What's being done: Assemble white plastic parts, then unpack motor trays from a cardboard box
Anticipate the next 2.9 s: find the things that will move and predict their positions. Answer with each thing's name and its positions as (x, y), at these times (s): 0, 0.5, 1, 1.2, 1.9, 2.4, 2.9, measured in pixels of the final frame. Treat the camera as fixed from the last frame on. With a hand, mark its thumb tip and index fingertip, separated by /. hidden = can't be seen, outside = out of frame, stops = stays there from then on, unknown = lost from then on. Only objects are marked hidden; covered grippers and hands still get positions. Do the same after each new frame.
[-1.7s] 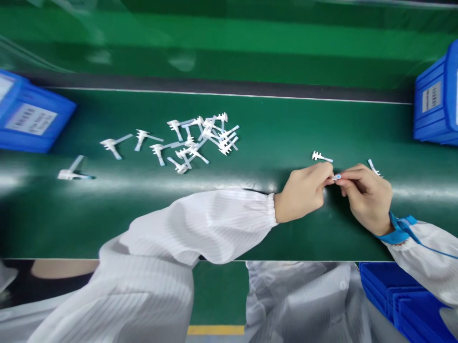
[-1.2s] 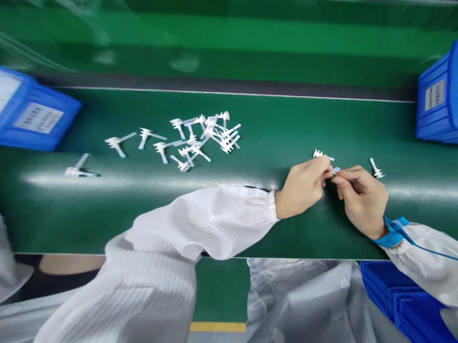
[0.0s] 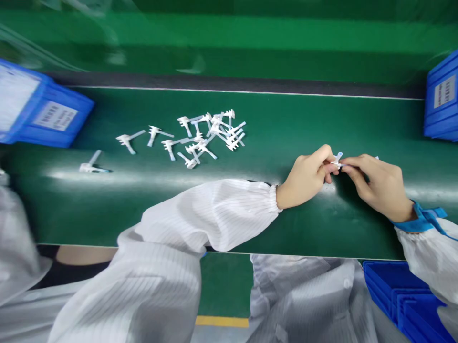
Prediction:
left hand: (335, 165)/(330, 169) (332, 169)/(331, 174) (323, 176)/(333, 176) (320, 179)/(333, 175) (330, 165)/(329, 169) (330, 161)/(327, 165) (327, 161)/(324, 165)
right hand: (345, 168)/(337, 170) (346, 172)/(344, 185) (348, 175)/(341, 187) (346, 176)/(338, 185) (339, 166)/(341, 175) (341, 161)/(335, 164) (339, 158)/(330, 161)

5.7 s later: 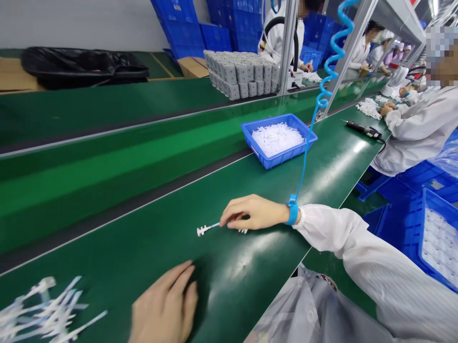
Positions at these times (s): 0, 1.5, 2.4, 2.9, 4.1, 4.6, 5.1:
white plastic connector with tubes: (243, 231) (242, 241) (228, 232) (224, 230) (228, 235) (229, 237) (229, 239)
left hand: (192, 284)/(193, 270) (238, 243)/(248, 244) (226, 236)/(232, 237) (221, 234)/(227, 233) (227, 236)/(226, 244) (229, 240)/(232, 246) (228, 245)/(231, 251)
right hand: (226, 228)/(222, 230) (270, 143)/(265, 139) (256, 166)/(252, 170) (225, 234)/(227, 234) (231, 232)/(230, 237) (231, 235)/(230, 240) (229, 236)/(230, 243)

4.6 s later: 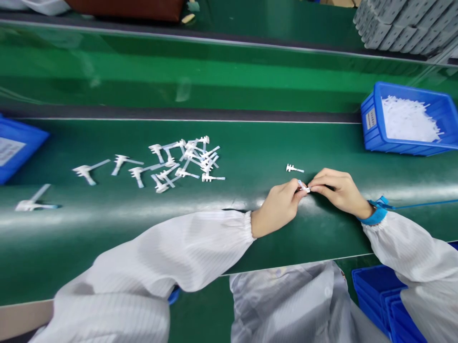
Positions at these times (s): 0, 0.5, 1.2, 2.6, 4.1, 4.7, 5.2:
left hand: (304, 190)/(303, 196) (298, 192)/(299, 199) (296, 191)/(299, 195) (300, 189)/(296, 192) (293, 190)/(292, 195) (291, 191)/(292, 196) (298, 184)/(293, 197)
right hand: (310, 188)/(307, 191) (308, 187)/(304, 193) (309, 187)/(304, 194) (301, 185)/(302, 193) (301, 190)/(298, 193) (297, 189)/(295, 192) (304, 187)/(302, 189)

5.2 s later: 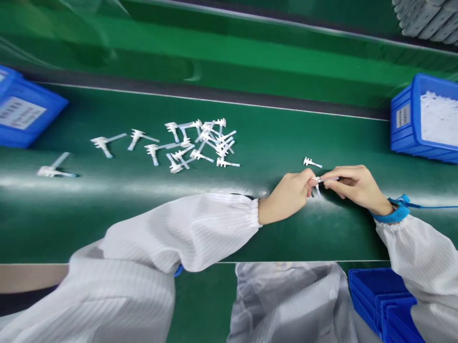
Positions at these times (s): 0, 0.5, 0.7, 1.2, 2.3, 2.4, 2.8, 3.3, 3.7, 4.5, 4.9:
white plastic connector with tubes: (317, 183) (314, 184) (313, 184) (311, 185) (320, 173) (320, 174) (320, 180) (322, 186) (321, 187) (317, 188) (316, 188)
translucent plastic tube: (329, 179) (326, 181) (324, 182) (322, 184) (326, 176) (326, 177) (330, 182) (331, 188) (328, 190) hidden hidden
left hand: (315, 179)/(309, 192) (309, 181)/(306, 191) (309, 181)/(305, 191) (308, 182)/(304, 192) (319, 176)/(318, 182) (319, 177)/(315, 186) (320, 184)/(313, 191) (323, 190)/(313, 197) (322, 189)/(311, 199) (314, 189)/(306, 198) (308, 189)/(306, 197)
right hand: (322, 183)/(318, 185) (316, 184)/(314, 187) (316, 183)/(314, 188) (313, 184)/(314, 190) (326, 172)/(327, 183) (326, 173)/(327, 185) (323, 185)/(321, 186) (324, 191)/(325, 194) (327, 193)/(322, 195) (324, 195)/(319, 200) (322, 196)/(319, 202)

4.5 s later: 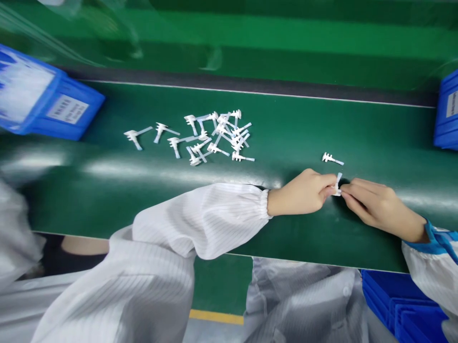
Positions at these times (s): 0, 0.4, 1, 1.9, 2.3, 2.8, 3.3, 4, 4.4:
white plastic connector with tubes: (337, 188) (336, 187) (335, 184) (340, 183) (342, 184) (316, 173) (239, 136) (335, 199) (325, 192)
translucent plastic tube: hidden hidden hidden (347, 186) (349, 184) (328, 168) (249, 127) (342, 192) (339, 189)
left hand: (333, 188)/(324, 198) (326, 187)/(324, 197) (322, 189)/(325, 194) (346, 185)/(330, 195) (350, 185)/(331, 196) (313, 180)/(310, 177) (236, 143)/(237, 140) (323, 197)/(326, 196) (313, 187)/(315, 188)
right hand: (345, 196)/(338, 201) (343, 196)/(338, 203) (338, 195)/(339, 204) (348, 186)/(342, 190) (352, 179)/(344, 183) (360, 168)/(348, 168) (349, 173)/(341, 170) (342, 194)/(335, 195) (345, 193)/(336, 190)

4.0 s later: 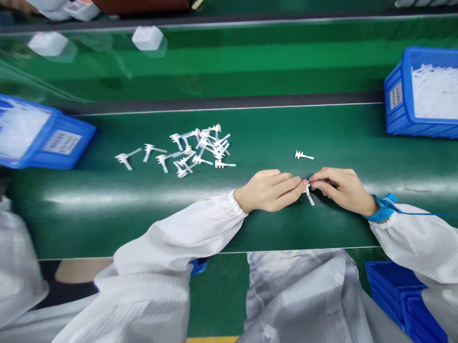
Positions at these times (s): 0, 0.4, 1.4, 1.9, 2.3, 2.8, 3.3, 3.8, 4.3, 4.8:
white plastic connector with tubes: (307, 189) (298, 184) (242, 161) stops
white plastic connector with tubes: (303, 155) (303, 155) (303, 155) (302, 150) (307, 156) (314, 159) (310, 152) (322, 140) (325, 150) (327, 155)
translucent plastic tube: (313, 182) (309, 179) (233, 166) stops
translucent plastic tube: hidden hidden hidden hidden hidden hidden outside (340, 154) (332, 156) (335, 158)
left hand: (297, 189)/(302, 189) (287, 181)/(291, 182) (295, 161)/(302, 151) (294, 152)/(301, 149) (303, 157)/(308, 154) (309, 160)/(312, 161) (308, 154)/(309, 155) (327, 144)/(318, 144) (331, 153)/(322, 151) (335, 158)/(323, 156)

